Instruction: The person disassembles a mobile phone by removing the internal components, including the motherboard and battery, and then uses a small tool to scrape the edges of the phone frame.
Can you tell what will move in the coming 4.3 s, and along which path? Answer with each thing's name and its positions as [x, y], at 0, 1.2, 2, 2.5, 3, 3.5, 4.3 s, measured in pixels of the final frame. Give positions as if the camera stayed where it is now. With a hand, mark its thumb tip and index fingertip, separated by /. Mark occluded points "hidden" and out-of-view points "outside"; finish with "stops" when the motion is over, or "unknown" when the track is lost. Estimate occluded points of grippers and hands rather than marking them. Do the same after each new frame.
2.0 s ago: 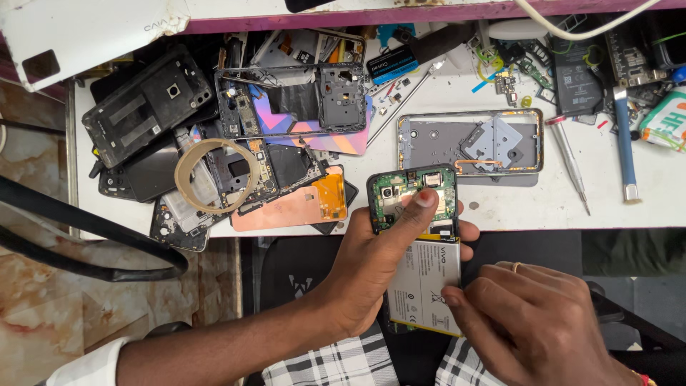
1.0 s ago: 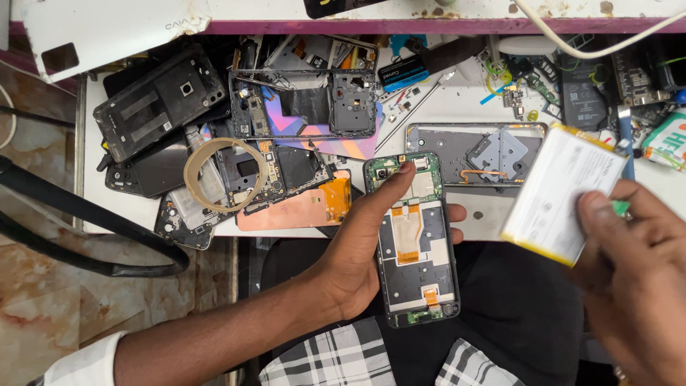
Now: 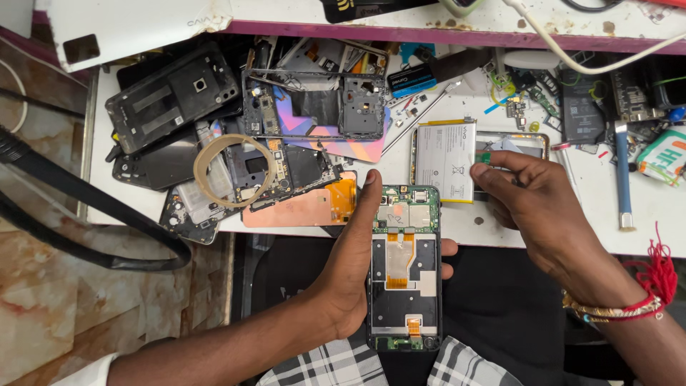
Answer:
opened black phone chassis: [405, 268] [419, 282] [446, 287] [452, 276] [444, 274] [446, 273] [446, 265]
green motherboard with metal shields: [406, 210] [414, 219] [465, 232] [469, 219] [460, 225] [461, 224] [459, 216]
small flat metal pry tool: hidden hidden [533, 211] [508, 238] [496, 253] [498, 251] [494, 247]
small green charging board: [403, 343] [426, 362] [419, 359] [426, 352] [412, 338] [417, 339] [419, 333]
left hand: [369, 177]/[435, 208] [439, 293]/[444, 229] [478, 262]/[487, 245] [486, 252]/[493, 233] [485, 257]/[488, 244] [490, 258]/[490, 249] [488, 247]/[489, 240]
right hand: [477, 173]/[465, 171] [492, 175]/[486, 167] [547, 220]/[541, 174] [530, 256]/[522, 235] [520, 273]/[512, 251] [523, 266]/[523, 243] [517, 263]/[517, 243]

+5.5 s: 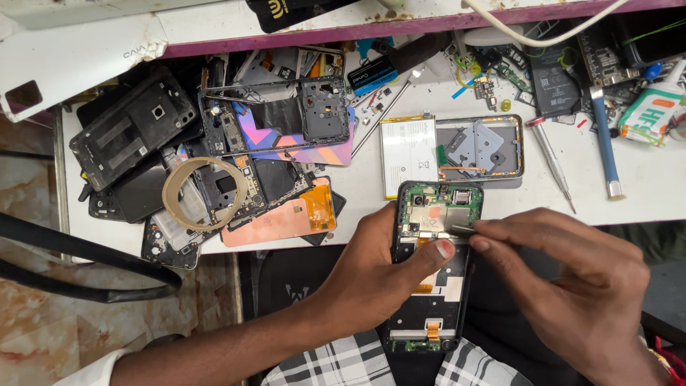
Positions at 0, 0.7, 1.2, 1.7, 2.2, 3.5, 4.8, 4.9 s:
opened black phone chassis: [434, 268] [434, 273] [439, 272] [438, 281] [438, 277] [446, 281] [434, 287] [434, 283]
green motherboard with metal shields: [438, 212] [446, 219] [451, 217] [455, 228] [450, 219] [457, 221] [458, 236] [454, 232]
small flat metal pry tool: [462, 231] [467, 235] [472, 231] [473, 243] [487, 228] [512, 215] [532, 206] [529, 208]
small green charging board: [418, 346] [410, 350] [413, 352] [407, 360] [419, 358] [424, 362] [400, 363] [403, 363]
left hand: [452, 243]/[456, 226] [457, 253]/[459, 238] [460, 254]/[465, 232] [460, 266]/[464, 248] [456, 254]/[459, 230] [416, 190]/[487, 225] [411, 196]/[487, 253] [407, 190]/[486, 248]
right hand: [484, 242]/[482, 221] [488, 243]/[477, 227] [496, 239]/[489, 219] [499, 252]/[487, 240] [512, 235]/[503, 221] [533, 219]/[503, 199] [546, 212]/[505, 183] [543, 210]/[516, 189]

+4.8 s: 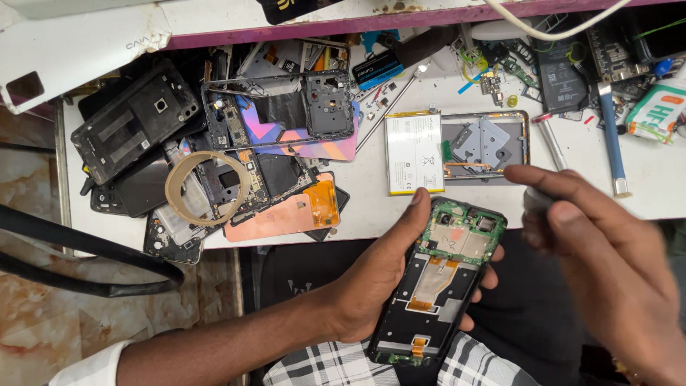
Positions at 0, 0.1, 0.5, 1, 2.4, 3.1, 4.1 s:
opened black phone chassis: [437, 283] [437, 280] [434, 275] [439, 282] [429, 273] [428, 273] [421, 270]
green motherboard with metal shields: [462, 232] [458, 228] [448, 219] [453, 228] [446, 218] [451, 228] [541, 146]
small flat metal pry tool: [537, 202] [534, 204] [510, 212] [503, 218] [511, 212] [500, 232] hidden
small green charging board: [403, 359] [406, 359] [407, 356] [423, 354] [404, 352] [406, 343] [403, 349]
left hand: [415, 191]/[491, 249] [410, 186]/[490, 245] [397, 179]/[487, 237] [407, 196]/[487, 227] [397, 185]/[478, 230] [401, 186]/[479, 231] [391, 181]/[467, 225]
right hand: [552, 208]/[510, 178] [549, 206]/[520, 184] [525, 218]/[532, 197] [514, 229]/[528, 204] [523, 219]/[507, 199] [508, 222]/[499, 211] [583, 176]/[578, 161]

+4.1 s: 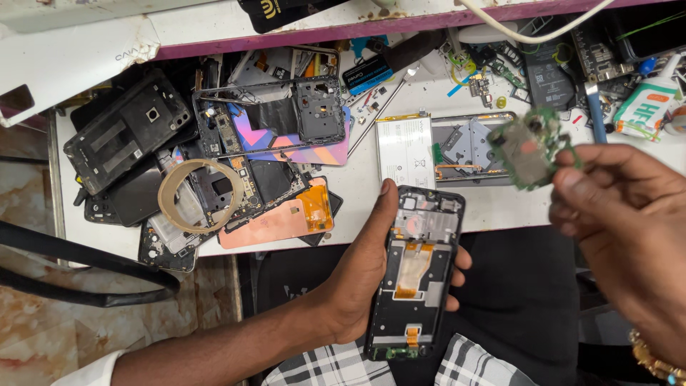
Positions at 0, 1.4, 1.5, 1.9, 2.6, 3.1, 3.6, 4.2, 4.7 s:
opened black phone chassis: [415, 273] [429, 279] [429, 280] [429, 279] [434, 300] [430, 296] [416, 240] [502, 203] [456, 297]
green motherboard with metal shields: [531, 148] [486, 145] stops
small flat metal pry tool: hidden [521, 174] [521, 174] [525, 194] hidden hidden hidden hidden hidden
small green charging board: [399, 353] [404, 360] [405, 360] [406, 354] hidden hidden [426, 321] [600, 184] [493, 232]
left hand: [384, 186]/[460, 228] [393, 182]/[476, 244] [404, 185]/[477, 245] [410, 195]/[480, 237] [426, 219]/[474, 265] [406, 203]/[480, 253] [351, 164]/[443, 173] [329, 150]/[439, 166] [464, 250]/[503, 270]
right hand: [573, 177]/[568, 162] [536, 174]/[532, 136] [533, 173]/[529, 140] [510, 212]/[499, 176] [478, 247]/[467, 207] [510, 196]/[506, 190] [449, 315]/[436, 305] [610, 156]/[570, 177] [549, 181]/[496, 214]

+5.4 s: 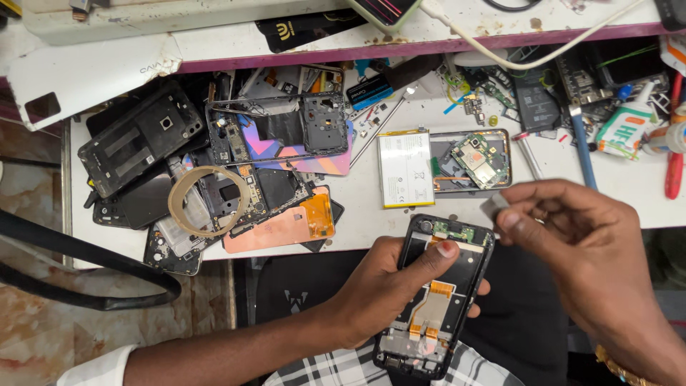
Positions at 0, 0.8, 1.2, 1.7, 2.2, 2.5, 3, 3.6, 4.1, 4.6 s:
opened black phone chassis: [434, 297] [430, 291] [439, 293] [441, 293] [437, 303] [444, 309] [442, 304] [431, 305] [429, 302] [422, 304]
small flat metal pry tool: [495, 208] [480, 246] [483, 260] [483, 257] [472, 259] [480, 274] [480, 259] [474, 261] [470, 263] hidden
small green charging board: [454, 232] [455, 244] [457, 257] [464, 259] [470, 263] [482, 281] [481, 272] [467, 256] [463, 252] [466, 257]
left hand: [452, 244]/[478, 264] [466, 263]/[465, 294] [473, 275]/[466, 291] [479, 277]/[478, 286] [470, 269]/[487, 270] [483, 293]/[467, 313] [489, 282]/[480, 281] [479, 298]/[461, 305] [474, 292]/[469, 292] [466, 295]/[461, 299]
right hand: [508, 217]/[504, 198] [500, 255]/[495, 237] [511, 264]/[492, 247] [505, 265]/[499, 246] [498, 268]/[486, 250] [509, 272]/[496, 266] [502, 258]/[487, 245] [494, 262]/[482, 252] [493, 265]/[480, 251] [487, 255]/[480, 214]

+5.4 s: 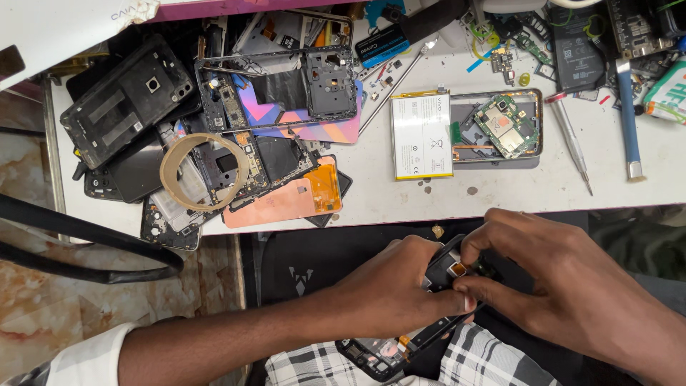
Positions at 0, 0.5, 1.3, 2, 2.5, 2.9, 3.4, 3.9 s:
opened black phone chassis: [418, 309] [415, 313] [435, 290] [430, 281] [436, 288] [424, 297] stops
small green charging board: hidden hidden [487, 245] [471, 222] [486, 230] [471, 234] [524, 221] [544, 149]
left hand: [473, 306]/[458, 300] [469, 321]/[439, 312] [474, 245]/[488, 254] [474, 238]/[489, 252] [473, 251]/[467, 268] [470, 260]/[462, 281] [474, 253]/[469, 269] [471, 254]/[477, 269]
right hand: [474, 297]/[477, 261] [474, 307]/[483, 276] [476, 294]/[477, 204] [494, 258]/[499, 233] [484, 250]/[497, 214] [475, 252]/[491, 230] [536, 194]/[525, 217] [577, 160]/[562, 156]

